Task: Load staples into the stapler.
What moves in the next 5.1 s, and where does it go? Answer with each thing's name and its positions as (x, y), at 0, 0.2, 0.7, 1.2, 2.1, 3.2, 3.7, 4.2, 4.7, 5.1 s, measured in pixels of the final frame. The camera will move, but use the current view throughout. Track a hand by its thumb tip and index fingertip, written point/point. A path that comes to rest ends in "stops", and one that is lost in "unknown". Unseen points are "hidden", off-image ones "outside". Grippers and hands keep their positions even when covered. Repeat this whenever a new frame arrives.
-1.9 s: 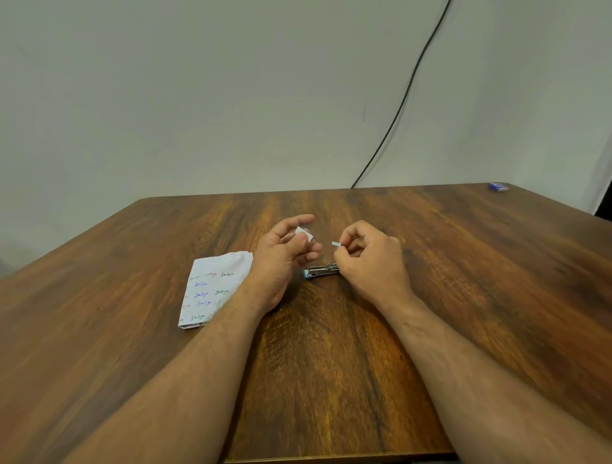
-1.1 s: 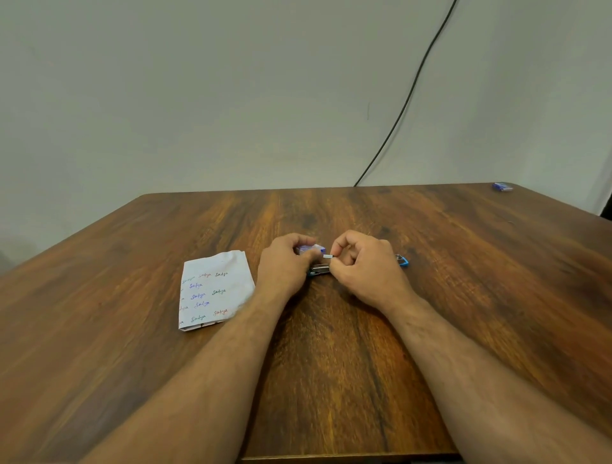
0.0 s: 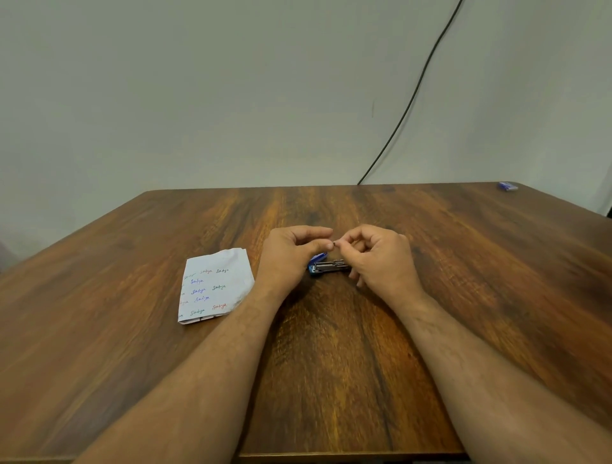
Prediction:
strip of staples: (335, 242) (337, 240) (334, 238) (342, 260) (344, 262) (337, 266) (335, 266) hidden hidden hidden
left hand: (327, 240)/(331, 230) (330, 239)/(335, 235) (329, 239)/(329, 231) (324, 267)/(329, 261) (326, 265)/(327, 257) (325, 270)/(328, 263) (328, 269)/(330, 259) (317, 276)/(324, 244) (321, 276)/(329, 252) (326, 271)/(327, 263)
right hand: (337, 238)/(337, 245) (338, 239)/(337, 243) (336, 240)/(335, 231) (346, 259)/(342, 256) (351, 259)/(344, 258) (354, 264)/(339, 265) (348, 268)/(334, 266) (346, 268)/(329, 262) (358, 255)/(353, 242) (353, 254)/(343, 258)

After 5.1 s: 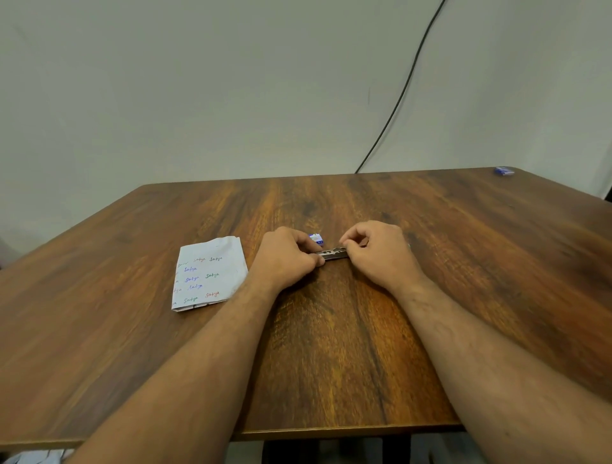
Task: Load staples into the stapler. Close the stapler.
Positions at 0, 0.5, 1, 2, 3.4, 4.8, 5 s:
blue and silver stapler: (338, 254) (336, 252) (334, 253) (339, 229) (325, 238) (331, 253) (331, 254)
left hand: (322, 258)/(323, 250) (319, 258)/(325, 248) (320, 260)/(326, 251) (304, 225)/(311, 219) (319, 239)/(313, 224) (297, 236)/(303, 238) (287, 237)/(298, 236)
right hand: (348, 241)/(338, 245) (341, 250)/(329, 245) (337, 245)/(329, 246) (379, 240)/(376, 214) (325, 247)/(324, 220) (324, 256)/(324, 242) (322, 253)/(325, 238)

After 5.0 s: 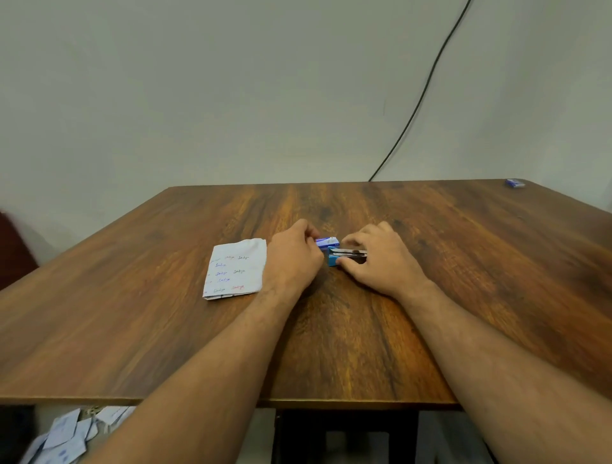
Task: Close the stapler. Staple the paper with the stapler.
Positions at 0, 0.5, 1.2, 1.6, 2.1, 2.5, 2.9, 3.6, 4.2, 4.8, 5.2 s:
folded white paper with handwriting: (235, 269) (243, 266) (310, 258) (322, 261) (322, 265) (323, 278) (330, 268) (327, 276) (328, 259) (328, 250) (324, 244)
left hand: (308, 240)/(318, 240) (258, 266)/(234, 249) (295, 247)/(299, 246) (300, 253)/(306, 251) (297, 262)/(302, 246) (288, 259)/(308, 262) (317, 253)/(321, 252) (322, 252)/(319, 255) (314, 251)/(321, 242) (313, 255)/(320, 238) (314, 258)/(321, 242)
right hand: (339, 256)/(342, 242) (284, 264)/(276, 263) (330, 255)/(328, 249) (330, 255)/(328, 245) (338, 261)/(325, 248) (328, 266)/(327, 258) (333, 264)/(342, 239) (328, 252)/(330, 254) (333, 258)/(332, 243) (340, 251)/(343, 243) (344, 254)/(344, 244)

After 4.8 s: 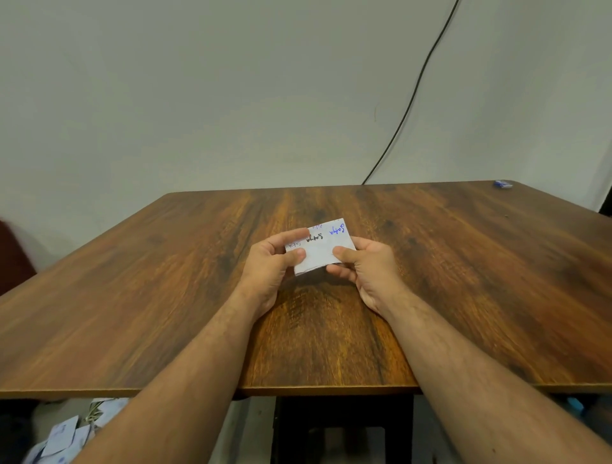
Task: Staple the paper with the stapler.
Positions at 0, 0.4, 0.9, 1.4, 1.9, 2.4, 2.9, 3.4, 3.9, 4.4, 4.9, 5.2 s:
blue and silver stapler: (340, 253) (340, 253) (340, 253) (329, 260) (323, 249) (324, 249) (323, 250) (320, 253) (325, 266) (324, 268) (325, 265) (320, 261)
folded white paper with handwriting: (319, 247) (316, 242) (301, 236) (297, 235) (293, 231) (295, 229) (299, 232) (306, 231) stops
left hand: (306, 252)/(312, 236) (307, 256)/(313, 240) (295, 251)/(306, 236) (294, 256)/(302, 235) (295, 250)/(297, 230) (294, 251)/(298, 229) (304, 255)/(303, 232) (307, 257)/(312, 230) (303, 260)/(312, 231) stops
right hand: (332, 249)/(334, 241) (335, 252)/(335, 242) (343, 252)/(342, 240) (334, 262)/(336, 242) (322, 258)/(327, 244) (316, 268)/(316, 247) (313, 262)/(317, 239) (310, 250)/(315, 246) (309, 251)/(313, 258) (306, 253)/(309, 265) (307, 251)/(308, 264) (307, 246)/(307, 261)

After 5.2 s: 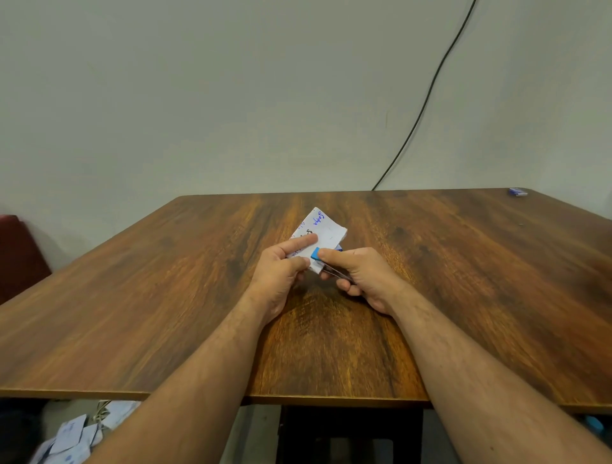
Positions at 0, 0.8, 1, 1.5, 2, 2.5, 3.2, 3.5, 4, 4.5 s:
blue and silver stapler: (333, 269) (333, 279) (330, 270) (325, 271) (325, 262) (324, 269) (328, 258) (336, 253) (327, 256) (331, 268)
folded white paper with handwriting: (317, 239) (320, 244) (316, 239) (315, 237) (306, 240) (314, 243) (304, 239) (301, 237) (309, 236) (313, 239)
left hand: (309, 264)/(320, 239) (308, 272)/(323, 243) (306, 265)/(320, 239) (310, 262)/(322, 244) (302, 261)/(312, 243) (310, 271)/(320, 247) (311, 258)/(309, 240) (309, 258)/(307, 236) (318, 260)/(315, 234) (316, 267)/(319, 237)
right hand: (317, 252)/(317, 267) (313, 256)/(316, 276) (311, 244)/(312, 265) (310, 252)/(319, 277) (313, 262)/(317, 258) (313, 269)/(324, 266) (313, 262)/(321, 257) (320, 254)/(328, 249) (316, 243)/(337, 237) (312, 244)/(312, 261)

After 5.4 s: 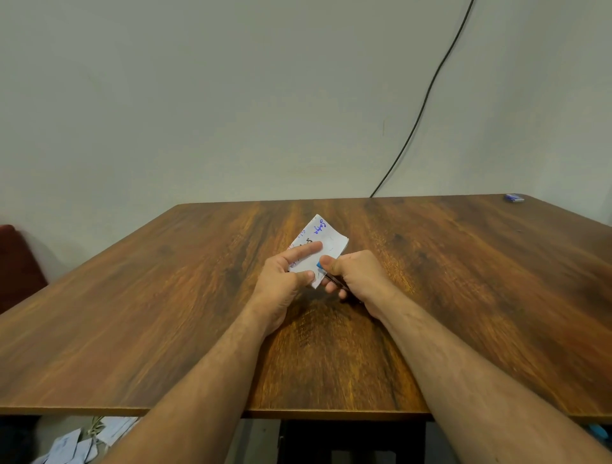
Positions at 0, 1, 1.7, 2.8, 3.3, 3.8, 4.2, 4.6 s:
blue and silver stapler: (335, 279) (334, 264) (340, 269) (345, 275) (337, 257) stops
left hand: (314, 280)/(323, 247) (309, 264)/(311, 244) (314, 271)/(313, 246) (314, 276)/(317, 248) (310, 273)/(312, 245) stops
right hand: (320, 255)/(320, 270) (321, 268)/(325, 265) (328, 239)/(322, 255) (330, 253)/(328, 266) (323, 261)/(338, 252) (333, 265)/(336, 266) (327, 264)/(336, 268) (333, 263)/(336, 270)

